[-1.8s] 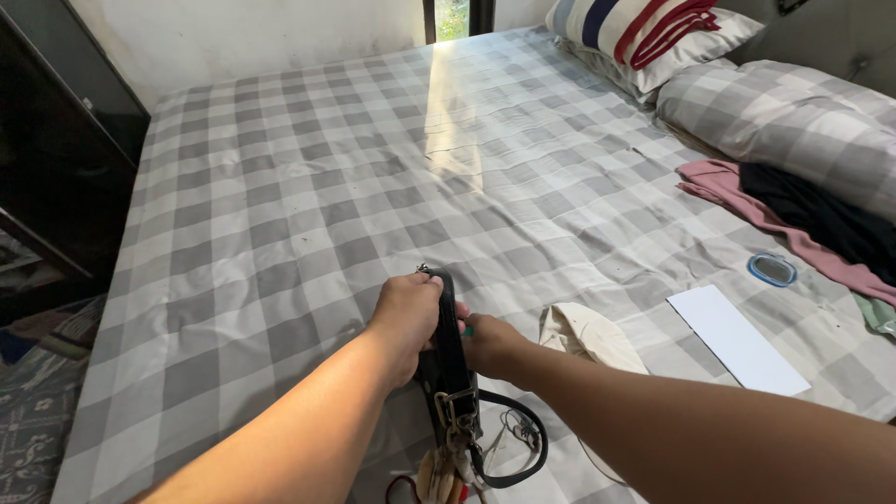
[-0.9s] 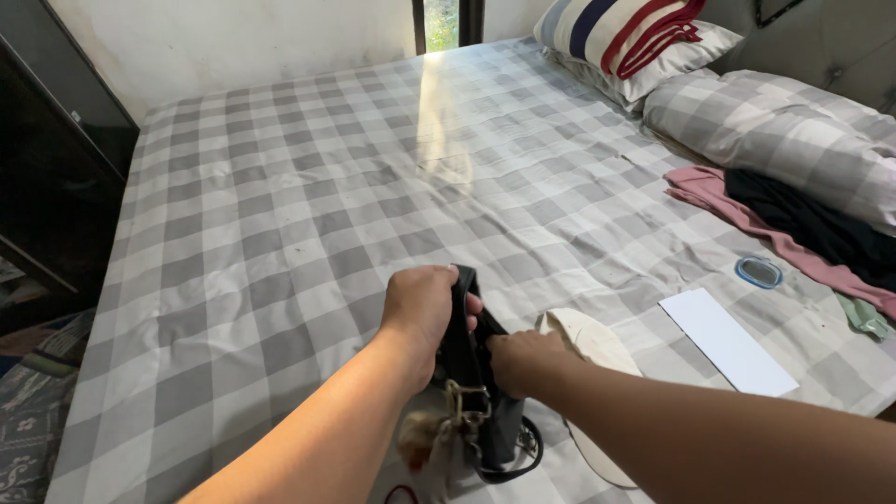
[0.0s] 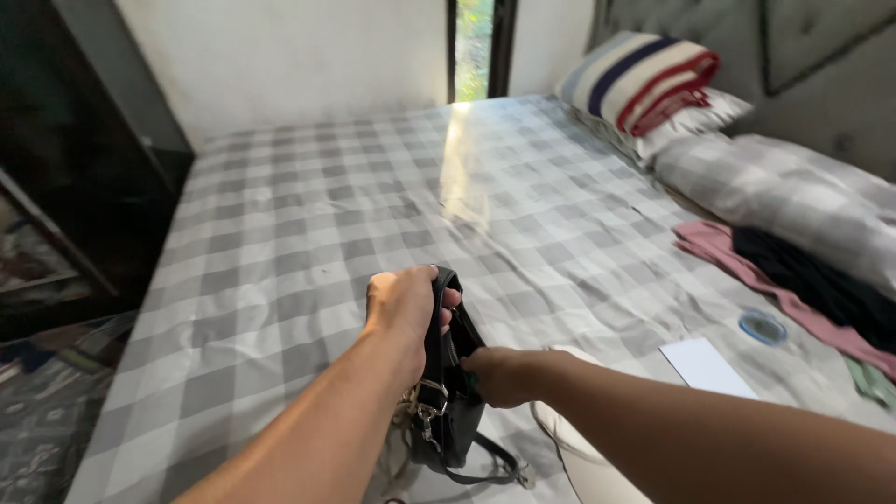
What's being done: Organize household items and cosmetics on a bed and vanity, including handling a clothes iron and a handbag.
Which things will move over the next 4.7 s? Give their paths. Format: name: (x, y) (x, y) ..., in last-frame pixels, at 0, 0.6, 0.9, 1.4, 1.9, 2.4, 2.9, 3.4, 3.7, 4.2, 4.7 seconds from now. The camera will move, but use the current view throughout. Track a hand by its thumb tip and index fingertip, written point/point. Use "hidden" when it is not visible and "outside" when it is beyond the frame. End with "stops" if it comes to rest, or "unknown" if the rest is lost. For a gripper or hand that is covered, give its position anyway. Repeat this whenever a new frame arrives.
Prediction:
black handbag with charms: (448, 392) (227, 346) outside outside outside outside outside outside outside outside (52, 103)
left hand: (432, 276)/(447, 281) outside/(4, 82) unknown
right hand: (475, 386)/(470, 390) (248, 244)/(247, 253) outside unknown

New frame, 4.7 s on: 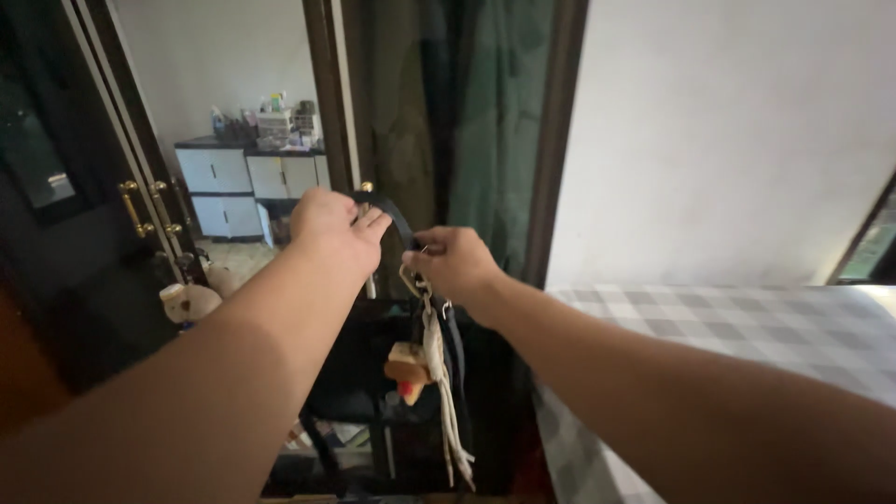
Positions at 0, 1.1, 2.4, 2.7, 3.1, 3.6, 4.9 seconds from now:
black handbag with charms: (378, 357) (485, 325) (375, 271) hidden hidden hidden hidden
left hand: (344, 202)/(358, 199) (500, 198)/(505, 185) (561, 269)/(586, 237) (720, 428)/(785, 381) unknown
right hand: (407, 256)/(416, 241) (532, 234)/(544, 231) (655, 331)/(688, 317) outside unknown

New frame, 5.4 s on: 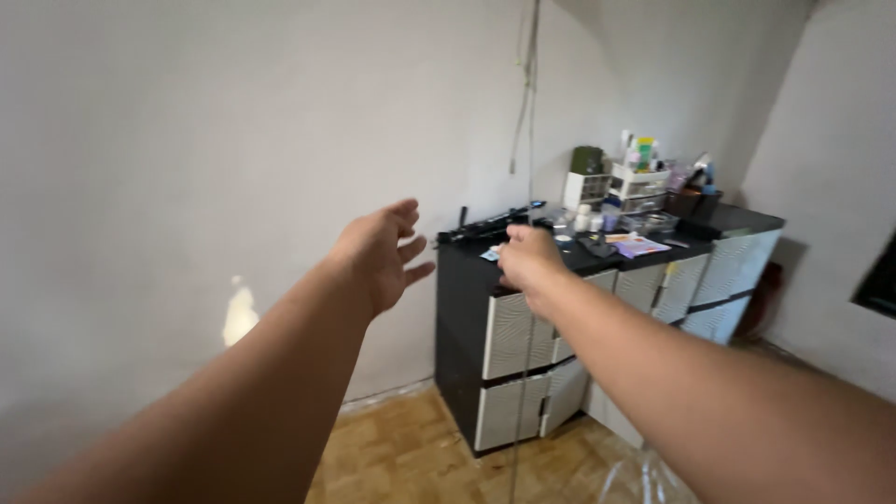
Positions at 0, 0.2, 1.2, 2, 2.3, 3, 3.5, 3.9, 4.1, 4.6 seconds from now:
beige power strip with dark cord: (526, 350) (526, 350) (526, 350) (526, 350) (540, 232) (522, 149) (494, 171) (514, 147) (514, 145) (507, 165)
left hand: (410, 223)/(418, 204) (461, 197)/(469, 182) (455, 167)/(466, 159) (495, 164)/(505, 160) (501, 179)/(510, 176) (508, 158)/(515, 165) (511, 116)/(500, 125) (480, 156)/(483, 166) (484, 157)/(488, 166) (492, 159)/(490, 166)
right hand: (501, 246)/(505, 224) (531, 226)/(538, 209) (521, 212)/(533, 206) (539, 273)/(547, 282) (533, 236)/(531, 243) (556, 154)/(554, 163) (510, 113)/(512, 124) (575, 111)/(574, 104) (588, 93)/(588, 85) (518, 118)/(516, 121)

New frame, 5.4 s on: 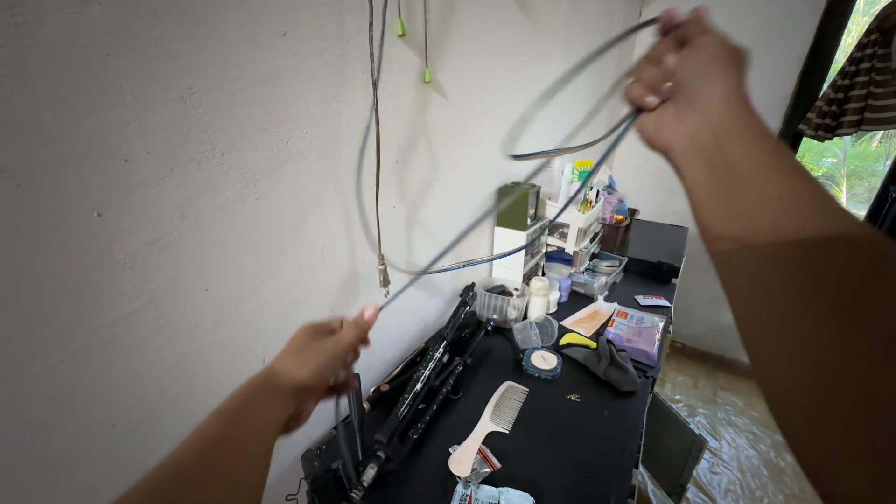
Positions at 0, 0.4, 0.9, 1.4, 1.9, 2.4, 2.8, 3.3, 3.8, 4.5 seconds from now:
beige power strip with dark cord: (532, 182) (498, 283) (460, 193) (492, 236) (429, 326) (522, 167) (368, 499) (384, 388) (443, 375) (452, 357)
left hand: (373, 308)/(367, 350) (473, 266)/(455, 288) (383, 230)/(380, 289) (416, 279)/(412, 306) (414, 175)/(396, 223) (372, 289)/(370, 341) (443, 240)/(416, 265) (387, 160)/(398, 232) (474, 268)/(464, 283) (501, 239)/(462, 227)
right hand: (690, 15)/(665, 25) (483, 198)/(470, 213) (549, 46)/(557, 48) (488, 109)/(469, 131) (433, 173)/(452, 213) (674, 34)/(641, 51) (447, 183)/(436, 210) (507, 94)/(534, 132) (516, 96)/(504, 114) (475, 183)/(513, 233)

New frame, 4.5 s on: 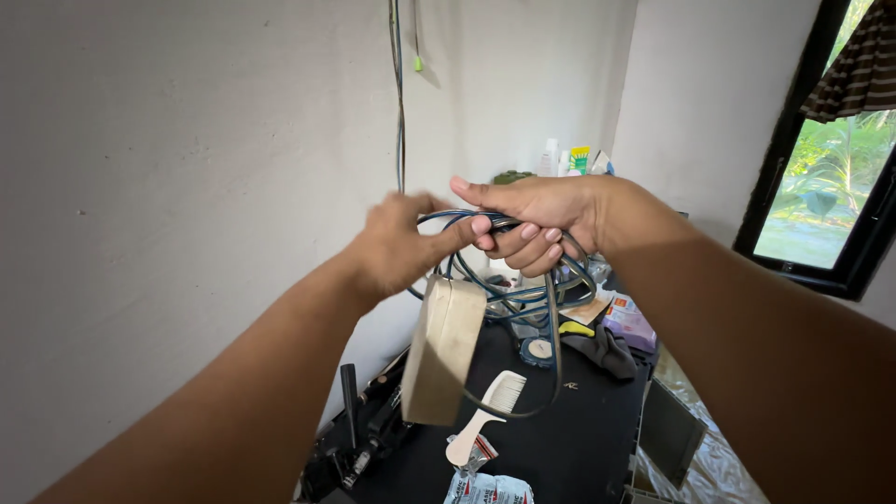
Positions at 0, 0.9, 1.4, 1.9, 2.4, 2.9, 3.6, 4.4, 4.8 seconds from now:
beige power strip with dark cord: (442, 350) (490, 364) (482, 312) (465, 330) (474, 392) (460, 445) (459, 434) (529, 413) (529, 413)
cream wide-tooth comb: (487, 414) (487, 414) (487, 414) (492, 354) (500, 345) (495, 341) (487, 343) (612, 289) (712, 256)
light blue foil sachet strip: (490, 490) (490, 490) (490, 478) (484, 478) (536, 459) (536, 440) (552, 429) stops
small red and silver foil packet: (477, 454) (477, 454) (480, 444) (479, 447) (493, 425) (505, 406) stops
left hand: (485, 232)/(448, 221) (436, 294)/(437, 309) (405, 276)/(410, 292) (386, 318)/(392, 335) (401, 396)/(410, 410) (402, 467)/(411, 480) (425, 483)/outside (491, 432)/(487, 449) (536, 428)/(521, 422)
right hand: (457, 177)/(496, 226) (532, 391)/(537, 379) (509, 488)/(472, 434) (498, 485)/(476, 452) (537, 433)/(513, 427) (532, 417)/(519, 412) (501, 432)/(524, 396) (594, 373)/(595, 371) (645, 338)/(644, 335)

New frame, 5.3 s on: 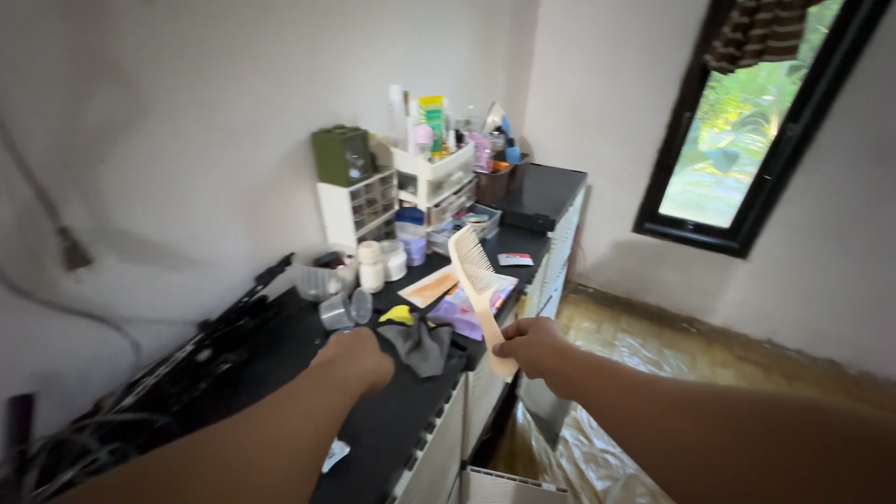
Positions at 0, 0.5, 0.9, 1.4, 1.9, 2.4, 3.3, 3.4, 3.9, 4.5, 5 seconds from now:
cream wide-tooth comb: (480, 297) (552, 259) (610, 209) (666, 183) (637, 152) (574, 128) (532, 98) (530, 98) (518, 136) (546, 120) (546, 120)
left hand: (375, 363)/(364, 353) (521, 271)/(491, 257) (605, 208)/(574, 201) (652, 179)/(646, 182) (621, 152)/(614, 147) (553, 129)/(550, 128) (505, 123)/(497, 118) (504, 124)/(496, 119) (504, 128)/(497, 123) (515, 128)/(509, 127) (514, 146)/(509, 146)
right hand: (496, 348)/(499, 344) (574, 308)/(571, 307) (630, 254)/(628, 254) (680, 220)/(672, 222) (644, 164)/(636, 168) (571, 115)/(565, 122) (521, 88)/(520, 87) (521, 88)/(519, 87) (500, 135)/(498, 135) (523, 124)/(518, 122) (518, 158)/(513, 157)

